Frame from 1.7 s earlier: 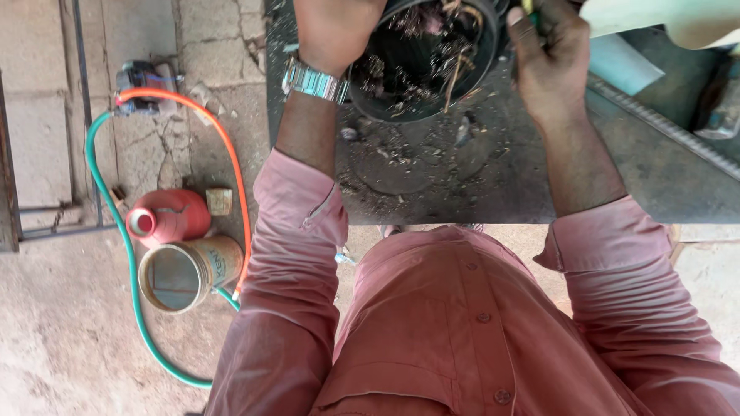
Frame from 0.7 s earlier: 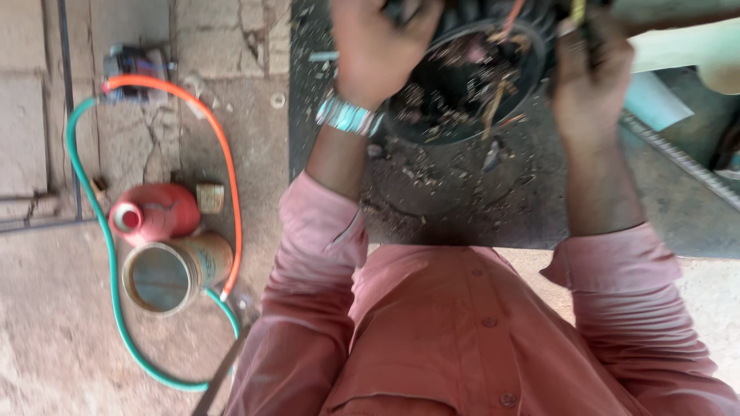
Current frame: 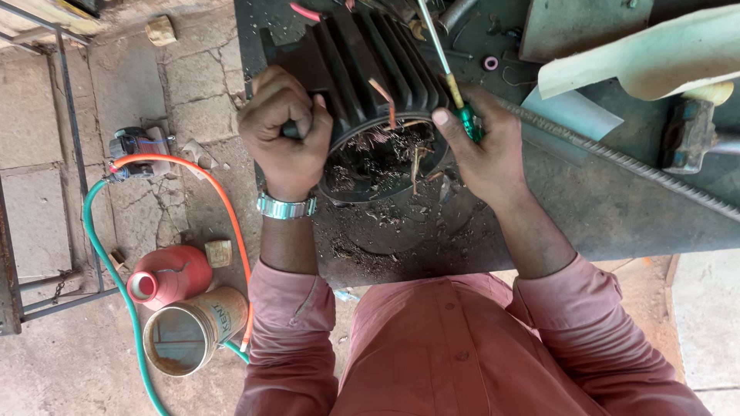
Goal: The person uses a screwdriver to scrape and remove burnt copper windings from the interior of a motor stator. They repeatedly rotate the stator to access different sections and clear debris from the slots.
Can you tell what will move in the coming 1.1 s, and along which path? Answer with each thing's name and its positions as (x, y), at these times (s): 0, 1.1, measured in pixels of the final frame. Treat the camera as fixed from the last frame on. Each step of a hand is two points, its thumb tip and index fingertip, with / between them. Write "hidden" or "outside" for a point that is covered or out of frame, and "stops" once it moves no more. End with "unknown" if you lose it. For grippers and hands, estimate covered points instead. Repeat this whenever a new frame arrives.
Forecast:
black finned motor stator: (364, 102) (380, 98)

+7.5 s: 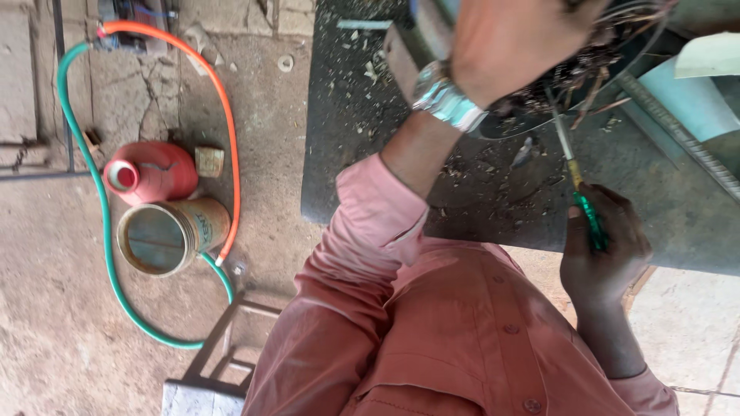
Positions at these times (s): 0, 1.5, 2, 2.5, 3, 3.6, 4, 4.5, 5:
black finned motor stator: hidden (534, 81) (536, 96) (577, 66) (566, 65) (615, 60) (658, 56) (606, 9) outside
green-handled screwdriver: (575, 173) (544, 184) (553, 196) (577, 273) (593, 207) (597, 188) (596, 186) (660, 159) outside
right hand: (576, 206)/(582, 191) (550, 221)/(547, 192) (552, 223)/(558, 198) (592, 300)/(590, 270) (594, 239)/(602, 209) (596, 213)/(605, 180) (597, 210)/(601, 181) (625, 174)/(629, 171) outside

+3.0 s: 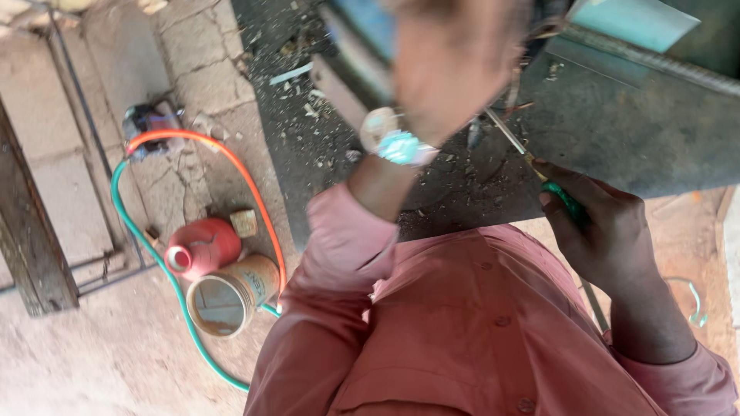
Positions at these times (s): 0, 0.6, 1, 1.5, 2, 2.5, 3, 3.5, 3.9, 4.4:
black finned motor stator: (428, 52) (448, 38) (467, 25) (412, 2) (333, 5) (335, 12) outside (315, 53) (341, 66) (362, 53)
green-handled screwdriver: (534, 165) (539, 142) (541, 140) (594, 91) outside outside outside (437, 13) (472, 27) outside
right hand: (547, 197)/(543, 164) (548, 168)/(544, 132) (552, 164)/(545, 133) (562, 118)/(568, 114) outside outside outside (406, 37)/(399, 26) (433, 44)/(433, 40) outside

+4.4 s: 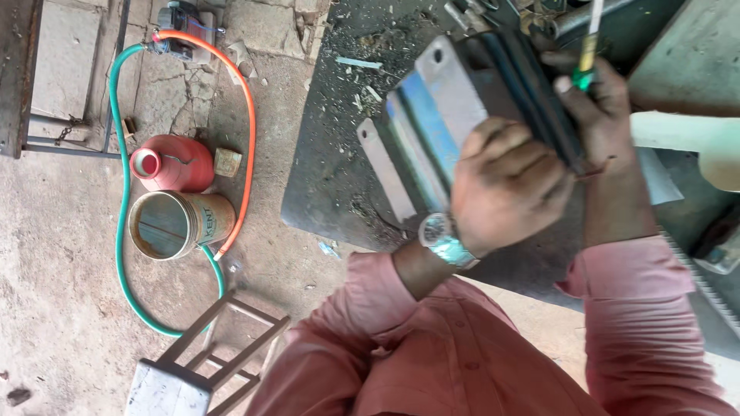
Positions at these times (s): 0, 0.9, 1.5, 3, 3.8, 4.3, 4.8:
black finned motor stator: (474, 121) (405, 193) (440, 216) (438, 153) (474, 161) (496, 162) (492, 165)
green-handled screwdriver: (589, 49) (462, 205) (522, 185) (603, 78) (602, 283) (670, 404) outside
left hand: (565, 181)/(550, 185) (359, 203)/(332, 231) (442, 305)/(424, 321) (417, 132)/(377, 168) (450, 130)/(411, 167) (461, 137)/(426, 174) (457, 140)/(430, 173)
right hand: (557, 88)/(550, 68) (444, 217)/(452, 186) (501, 211)/(496, 179) (560, 107)/(559, 110) (654, 315)/(680, 309) (712, 370)/(734, 372) outside

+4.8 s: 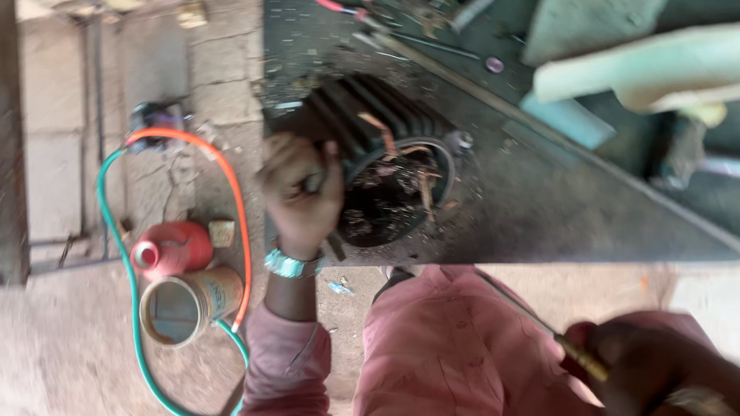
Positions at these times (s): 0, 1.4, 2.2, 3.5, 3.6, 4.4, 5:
black finned motor stator: (370, 156) (349, 132) (345, 131) (343, 131) (338, 130) (337, 131) (330, 131)
green-handled screwdriver: (578, 354) (471, 259) (421, 219) (416, 226) (416, 225) (418, 220) (410, 215)
left hand: (331, 144)/(312, 181) (326, 135)/(296, 178) (337, 154)/(311, 198) (327, 126)/(305, 171) (322, 123)/(300, 168) (324, 110)/(301, 152) (326, 106)/(299, 134)
right hand: (623, 352)/(636, 350) (502, 310)/(531, 288) (425, 239)/(443, 220) (416, 251)/(435, 240) (418, 249)/(437, 240) (424, 236)/(438, 236) (412, 236)/(430, 242)

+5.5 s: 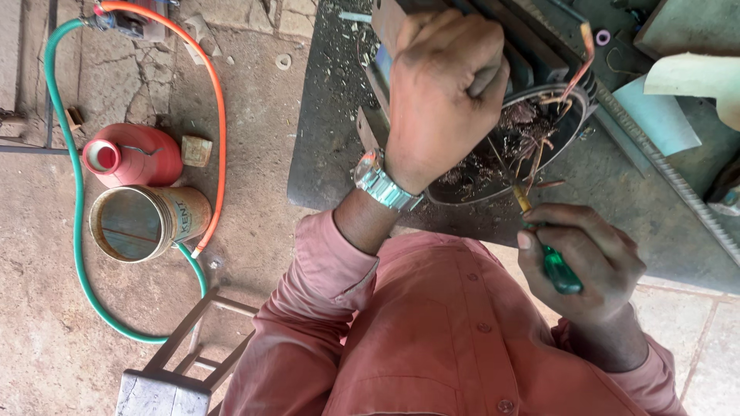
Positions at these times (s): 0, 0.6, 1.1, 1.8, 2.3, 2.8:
green-handled screwdriver: (524, 205) (526, 193) (523, 206) (520, 198) (527, 193) (542, 184)
left hand: (498, 57)/(468, 75) (489, 35)/(459, 64) (499, 50)/(468, 74) (494, 34)/(459, 61) (478, 35)/(442, 60) unknown
right hand: (519, 227)/(542, 241) (530, 208)/(548, 226) (522, 225)/(540, 240) (513, 221)/(532, 238) (520, 212)/(536, 225) (555, 200)/(560, 216)

